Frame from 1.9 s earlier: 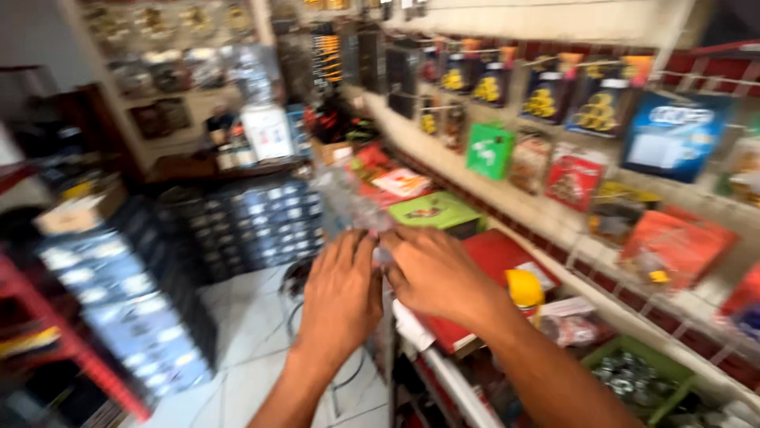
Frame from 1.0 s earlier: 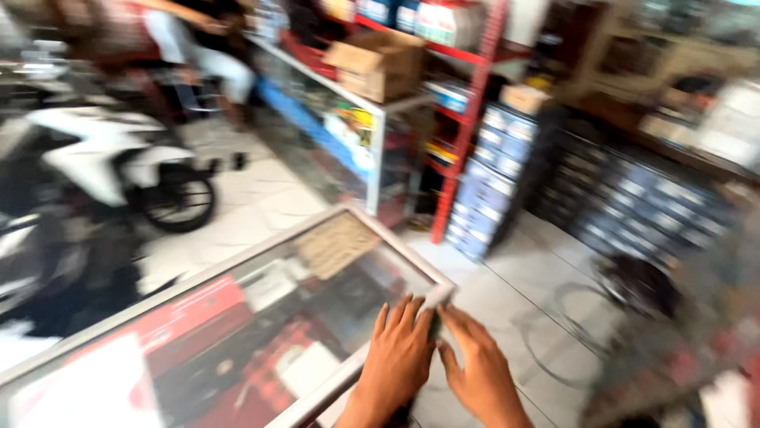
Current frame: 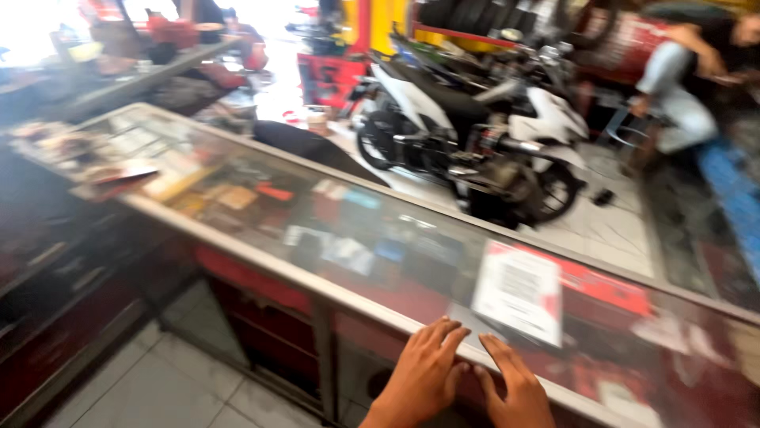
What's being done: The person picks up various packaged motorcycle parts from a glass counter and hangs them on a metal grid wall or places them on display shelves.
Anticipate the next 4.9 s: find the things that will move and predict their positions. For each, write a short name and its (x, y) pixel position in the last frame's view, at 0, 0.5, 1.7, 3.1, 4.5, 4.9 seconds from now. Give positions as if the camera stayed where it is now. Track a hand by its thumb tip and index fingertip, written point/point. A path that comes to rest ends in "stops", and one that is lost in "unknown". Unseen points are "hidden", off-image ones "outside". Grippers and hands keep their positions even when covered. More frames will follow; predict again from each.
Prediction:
black blister pack with red motorcycle part: hidden (43, 119) (43, 119) (43, 119) (123, 175) (113, 234)
left hand: (462, 368)/(466, 330) (248, 338)/(240, 306) (16, 286)/outside (42, 123)/(40, 114) (89, 161)/(107, 157) (76, 223)/(101, 218)
right hand: (478, 368)/(482, 334) (267, 337)/(259, 306) (8, 272)/outside (44, 130)/(56, 107) (67, 177)/(94, 169) (99, 245)/(124, 241)

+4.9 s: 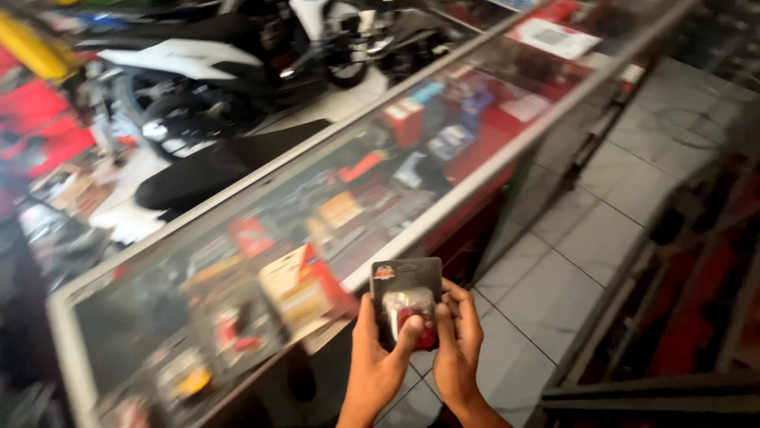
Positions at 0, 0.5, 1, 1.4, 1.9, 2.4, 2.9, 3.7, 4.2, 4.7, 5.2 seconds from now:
black blister pack with red motorcycle part: (407, 304) (631, 327) (690, 317) (667, 265) (695, 257) outside outside outside outside outside outside
left hand: (418, 314)/(403, 296) (580, 314)/(582, 302) (663, 292)/(665, 292) (676, 255)/(672, 256) (683, 259)/(678, 258) outside outside outside outside outside outside
right hand: (442, 303)/(433, 281) (637, 346)/(630, 323) (715, 358)/(715, 344) (685, 309)/(682, 301) (688, 283)/(685, 283) outside outside outside outside outside outside

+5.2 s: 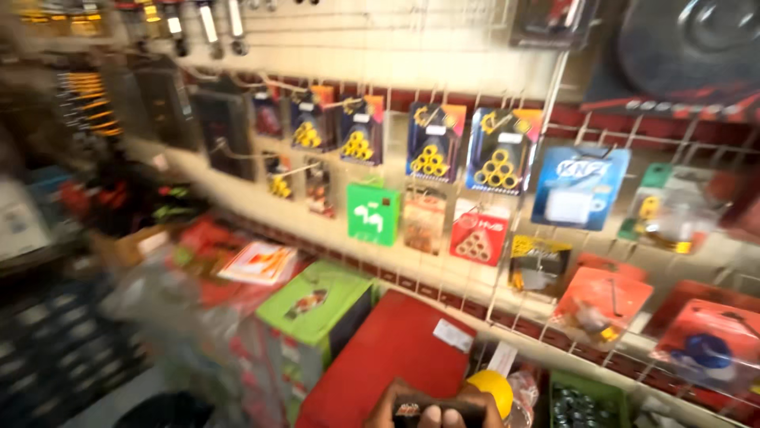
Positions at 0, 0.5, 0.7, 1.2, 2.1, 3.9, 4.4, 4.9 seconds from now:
black blister pack with red motorcycle part: (437, 417) (443, 334) (458, 253) (549, 14) outside outside stops
left hand: (419, 387)/(416, 390) (424, 299)/(420, 294) (448, 217)/(439, 205) outside unknown
right hand: (454, 408)/(453, 404) (474, 313)/(480, 306) (498, 228)/(506, 227) outside outside (552, 32)/outside (551, 35)/outside (556, 27)/outside

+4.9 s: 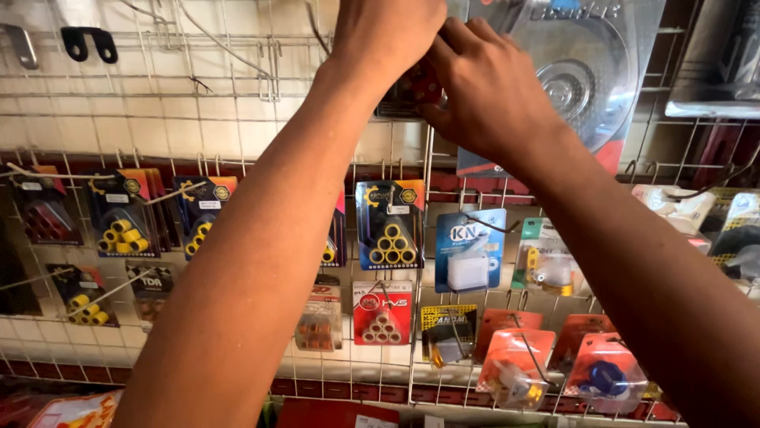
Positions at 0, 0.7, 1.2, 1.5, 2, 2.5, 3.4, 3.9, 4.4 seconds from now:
black blister pack with red motorcycle part: (416, 74) (418, 71) (417, 72) (410, 77) (417, 70) (416, 82) (436, 149) stops
left hand: outside/(421, 10) (408, 27)/(408, 13) (407, 17)/(404, 3) unknown
right hand: (430, 107)/(427, 57) (422, 118)/(419, 41) (423, 118)/(427, 45) (425, 119)/(426, 42) (430, 138)/(431, 38) (440, 124)/(436, 44) (542, 251)/(530, 240) (480, 311)/(466, 264) (467, 299)/(452, 267)

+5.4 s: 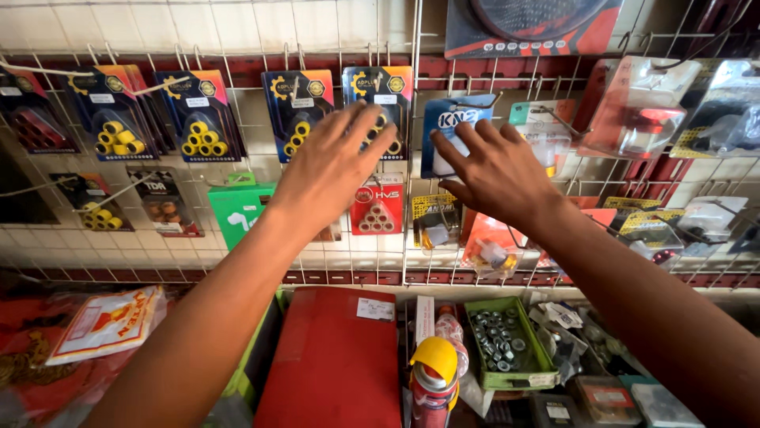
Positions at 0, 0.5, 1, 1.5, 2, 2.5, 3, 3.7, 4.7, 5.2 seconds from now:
left hand: (349, 158)/(386, 127) (440, 245)/(458, 212) (709, 388)/(736, 342) outside outside outside outside outside outside unknown
right hand: (446, 186)/(437, 132) (521, 230)/(528, 180) outside outside outside outside outside outside unknown

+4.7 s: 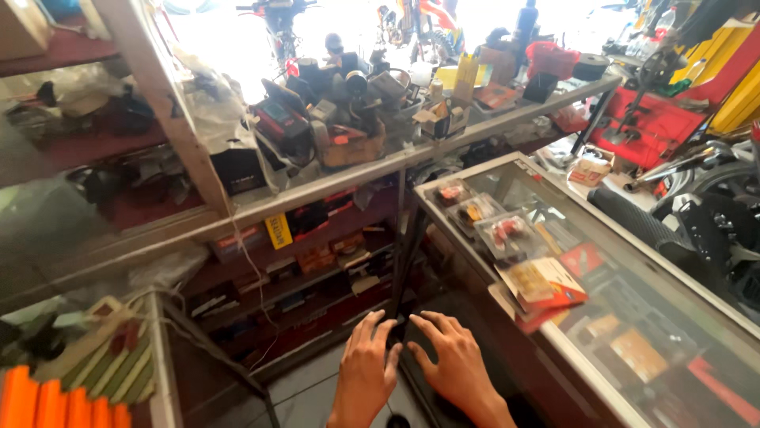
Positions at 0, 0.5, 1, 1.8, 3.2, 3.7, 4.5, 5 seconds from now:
black blister pack with red motorcycle part: (450, 193) (450, 193) (450, 193) (479, 203) outside outside hidden hidden
left hand: (399, 347)/(392, 320) (425, 280)/(425, 259) (461, 224)/(462, 210) (466, 222)/(460, 212) outside outside unknown
right hand: (412, 347)/(415, 315) (434, 276)/(441, 250) (459, 241)/(470, 215) (460, 234)/(479, 220) outside outside unknown

